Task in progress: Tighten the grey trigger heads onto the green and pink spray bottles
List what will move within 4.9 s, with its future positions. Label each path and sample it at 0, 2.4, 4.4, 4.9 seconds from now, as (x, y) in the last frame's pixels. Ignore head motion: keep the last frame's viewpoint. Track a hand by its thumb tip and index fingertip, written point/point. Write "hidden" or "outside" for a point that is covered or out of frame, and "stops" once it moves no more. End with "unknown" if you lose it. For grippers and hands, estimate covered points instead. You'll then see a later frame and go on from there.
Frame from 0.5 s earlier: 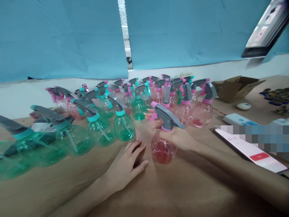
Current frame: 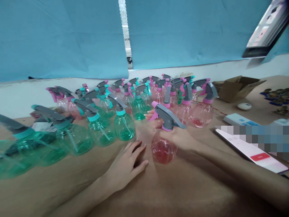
pink spray bottle with grey trigger: (165, 137) (149, 125) (144, 116) (144, 116)
pink spray bottle with grey trigger: (167, 104) (167, 104) (168, 117) (172, 157)
right hand: (159, 131)/(152, 126) (144, 125)/(148, 118) (163, 118)/(172, 111) (179, 170)/(166, 145)

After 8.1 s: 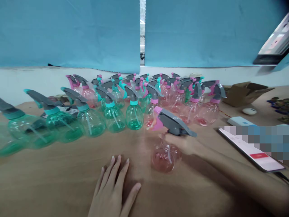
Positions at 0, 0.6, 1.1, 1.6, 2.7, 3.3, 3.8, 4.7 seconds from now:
left hand: (134, 185)/(128, 161) (136, 189)/(133, 164) (140, 197)/(142, 170) (142, 161)/(143, 146) stops
right hand: (162, 136)/(170, 140) (157, 133)/(145, 122) (155, 132)/(146, 123) (155, 134)/(152, 139) (158, 132)/(149, 130) (156, 131)/(146, 121) (156, 130)/(147, 124) (157, 132)/(152, 128)

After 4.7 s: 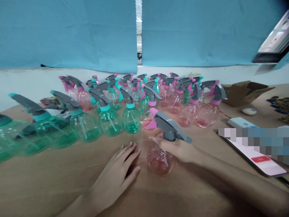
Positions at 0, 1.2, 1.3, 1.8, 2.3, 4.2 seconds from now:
right hand: (155, 139)/(150, 134) (155, 139)/(147, 133) (154, 138)/(147, 130) (153, 137)/(153, 136) (151, 137)/(151, 141) unknown

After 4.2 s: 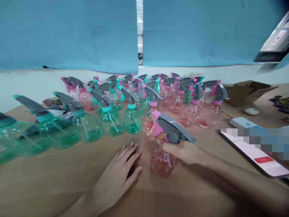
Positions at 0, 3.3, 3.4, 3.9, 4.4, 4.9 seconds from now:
pink spray bottle with grey trigger: hidden hidden (170, 136) (182, 124) (172, 111) (170, 107)

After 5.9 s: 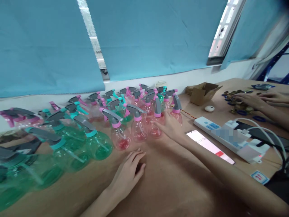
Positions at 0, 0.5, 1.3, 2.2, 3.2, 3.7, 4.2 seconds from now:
pink spray bottle with grey trigger: (157, 122) (146, 140) (112, 198) (115, 188) (120, 182) (123, 180) (121, 180)
left hand: (142, 164)/(147, 155) (147, 173)/(142, 150) outside/(121, 181) (119, 210)/(116, 176) (119, 205)/(118, 179) stops

